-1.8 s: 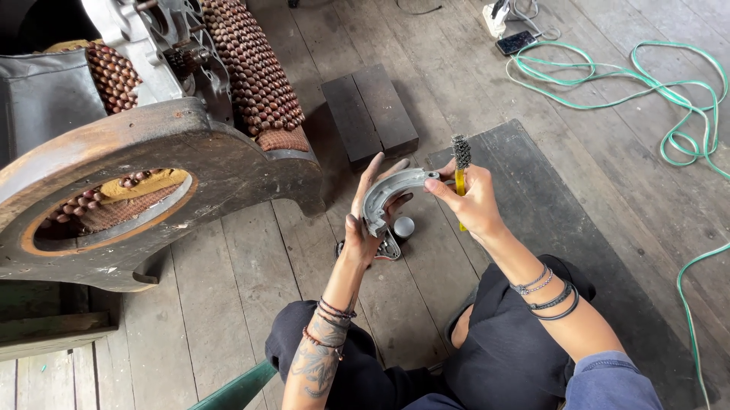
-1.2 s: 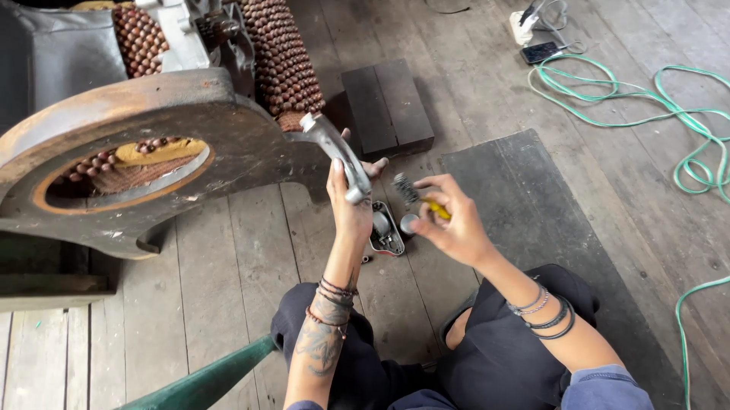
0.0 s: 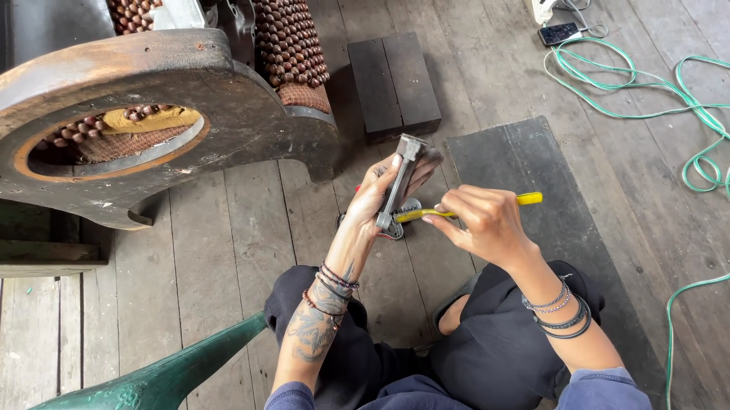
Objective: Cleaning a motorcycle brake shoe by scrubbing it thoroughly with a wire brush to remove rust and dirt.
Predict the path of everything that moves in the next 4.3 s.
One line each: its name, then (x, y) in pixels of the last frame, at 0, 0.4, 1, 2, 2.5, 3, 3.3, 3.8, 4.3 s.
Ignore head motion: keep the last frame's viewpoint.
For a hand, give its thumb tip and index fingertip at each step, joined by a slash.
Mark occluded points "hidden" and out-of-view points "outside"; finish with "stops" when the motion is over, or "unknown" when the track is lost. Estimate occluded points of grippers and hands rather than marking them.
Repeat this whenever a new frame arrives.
curved grey metal brake shoe: (399, 182) (405, 186) (406, 180) (416, 177) (419, 175) (419, 176) (416, 175) (431, 185) (432, 193)
yellow-handled wire brush: (468, 208) (491, 187) (539, 164) (534, 156) (527, 167) (514, 175) (528, 169) (519, 173) (525, 169)
left hand: (400, 157)/(417, 146) (407, 165)/(416, 153) (401, 158)/(410, 147) (414, 170)/(426, 163) (414, 170)/(428, 163) (409, 171)/(423, 163) (407, 171)/(422, 162) (430, 191)/(434, 167) (433, 204)/(438, 177)
right hand: (431, 211)/(446, 209) (450, 187)/(467, 189) (509, 144)/(526, 154) (474, 168)/(504, 164) (468, 177)/(498, 174) (458, 185)/(490, 181) (471, 172)/(503, 170) (478, 188)/(501, 178) (482, 192)/(506, 178)

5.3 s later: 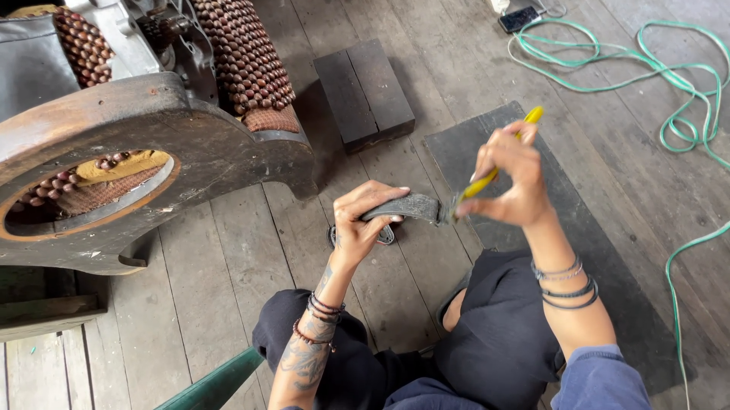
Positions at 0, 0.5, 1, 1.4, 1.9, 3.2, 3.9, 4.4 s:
curved grey metal brake shoe: (403, 207) (405, 220) (408, 227) (410, 231) (409, 231) (401, 198) (393, 198) (395, 196)
left hand: (406, 219)/(409, 194) (412, 239)/(413, 204) (416, 243)/(417, 211) (420, 247)/(420, 215) (419, 249)/(420, 218) (421, 213)/(412, 185) (419, 208)/(403, 202) (421, 209)/(402, 203)
right hand: (445, 212)/(476, 183) (460, 175)/(485, 195) (471, 174)/(492, 192) (467, 180)/(490, 196) (470, 183)/(490, 203) (434, 182)/(465, 180) (420, 190)/(454, 180) (420, 190)/(457, 180)

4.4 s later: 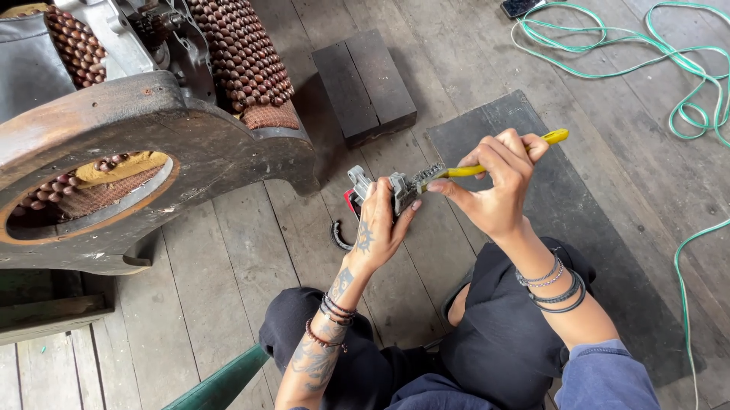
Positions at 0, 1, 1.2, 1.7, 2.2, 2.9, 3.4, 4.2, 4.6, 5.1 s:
curved grey metal brake shoe: (394, 192) (393, 194) (393, 194) (395, 195) (397, 195) (394, 203) (393, 207) (397, 213) (399, 214) (383, 198)
yellow-handled wire brush: (492, 164) (489, 168) (491, 169) (496, 166) (492, 166) (486, 170) (480, 175) (481, 175) (514, 155) (515, 154)
left hand: (421, 205)/(401, 199) (423, 204)/(403, 200) (421, 206)/(402, 201) (421, 204)/(404, 199) (422, 205)/(404, 200) (423, 213)/(395, 204) (416, 214)/(392, 207) (425, 224)/(400, 217) (422, 221)/(398, 213) (418, 216)/(407, 196)
right hand: (419, 187)/(458, 175) (419, 190)/(460, 179) (421, 192)/(462, 180) (419, 196)/(460, 182) (416, 198)/(457, 184) (415, 195)/(456, 183) (414, 199)/(455, 185) (426, 203)/(463, 190) (431, 180)/(473, 171) (460, 166)/(492, 166)

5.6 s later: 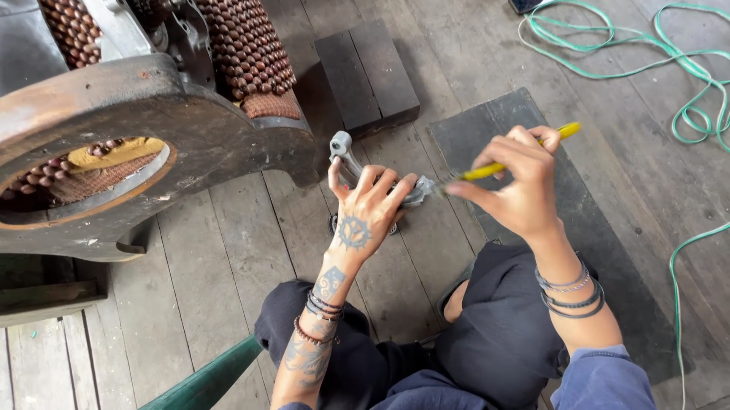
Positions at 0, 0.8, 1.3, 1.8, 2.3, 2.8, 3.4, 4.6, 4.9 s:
curved grey metal brake shoe: (371, 184) (380, 191) (379, 188) (386, 193) (391, 195) (374, 185) (409, 213) (413, 219) (415, 220)
yellow-handled wire brush: (504, 162) (491, 165) (495, 167) (493, 164) (495, 166) (502, 175) (485, 190) (478, 182) (481, 191)
left hand: (400, 209)/(408, 179) (410, 213)/(415, 188) (410, 214)/(415, 189) (419, 218)/(421, 195) (428, 225)/(428, 199) (416, 226)/(420, 198) (414, 251)/(437, 219) (413, 261)/(427, 230) (415, 266)/(431, 229)
right hand: (445, 179)/(481, 173) (441, 181)/(472, 179) (441, 191)/(475, 185) (438, 192)/(475, 186) (438, 194)/(475, 186) (462, 200)/(488, 194) (456, 187)/(481, 209) stops

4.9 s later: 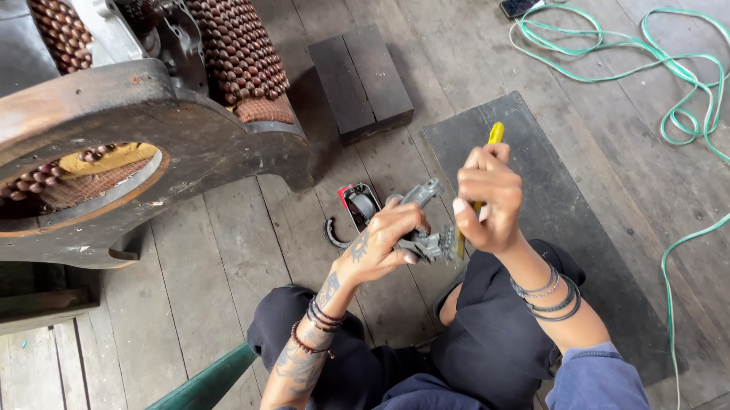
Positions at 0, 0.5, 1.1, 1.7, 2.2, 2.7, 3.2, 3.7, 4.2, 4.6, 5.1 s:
curved grey metal brake shoe: (411, 222) (412, 222) (411, 217) (411, 217) (408, 217) (408, 214) (410, 216) (406, 211) (399, 193) (402, 196) (395, 194)
yellow-handled wire brush: (477, 194) (480, 191) (480, 182) (476, 194) (477, 193) (478, 184) (475, 185) (472, 174) (482, 157) (475, 168) (483, 171)
left hand: (411, 268)/(427, 231) (414, 271)/(429, 232) (411, 274)/(423, 233) (412, 270)/(424, 228) (413, 267)/(423, 226) (413, 270)/(422, 227) (413, 267)/(423, 226) (407, 270)/(416, 225) (407, 207)/(403, 197) (422, 216)/(405, 200) (419, 214)/(399, 196)
right hand: (449, 190)/(473, 212) (448, 190)/(474, 211) (450, 187)/(475, 208) (446, 193)/(472, 213) (446, 188)/(472, 210) (448, 185)/(474, 206) (444, 182)/(469, 203) (447, 165)/(470, 191) (457, 154)/(468, 175) (420, 194)/(455, 182) (419, 197)/(459, 185)

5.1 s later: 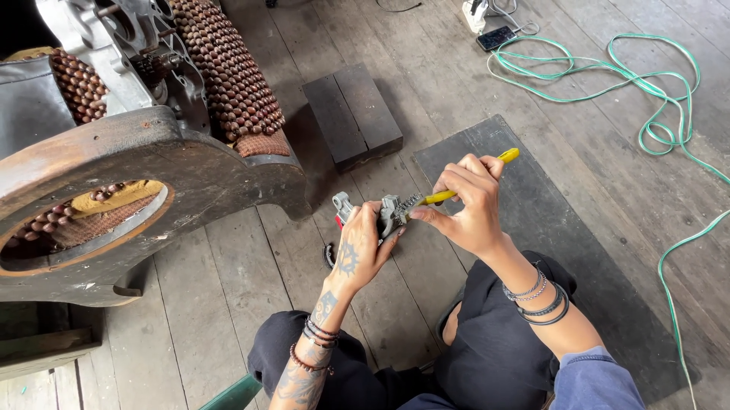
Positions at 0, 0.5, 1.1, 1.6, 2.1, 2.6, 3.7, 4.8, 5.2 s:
curved grey metal brake shoe: (382, 214) (382, 212) (381, 216) (388, 224) (382, 240) (383, 242) (344, 230) (377, 216) (371, 204)
yellow-handled wire brush: (456, 188) (451, 191) (452, 187) (459, 194) (474, 184) (459, 191) (422, 223) (441, 193) (441, 194)
left hand: (405, 231)/(386, 216) (402, 230)/(385, 209) (404, 232)/(385, 211) (407, 236)/(391, 212) (406, 257)/(387, 244) (407, 254)/(388, 244) (316, 193)/(340, 165) (326, 220)/(380, 178) (339, 244)/(367, 175)
right hand: (402, 214)/(438, 202) (399, 218)/(433, 204) (404, 212)/(438, 200) (403, 216)/(439, 203) (440, 193)/(462, 193) (429, 199)/(452, 200) (394, 238)/(394, 227) (406, 220)/(421, 171) (404, 206)/(416, 201)

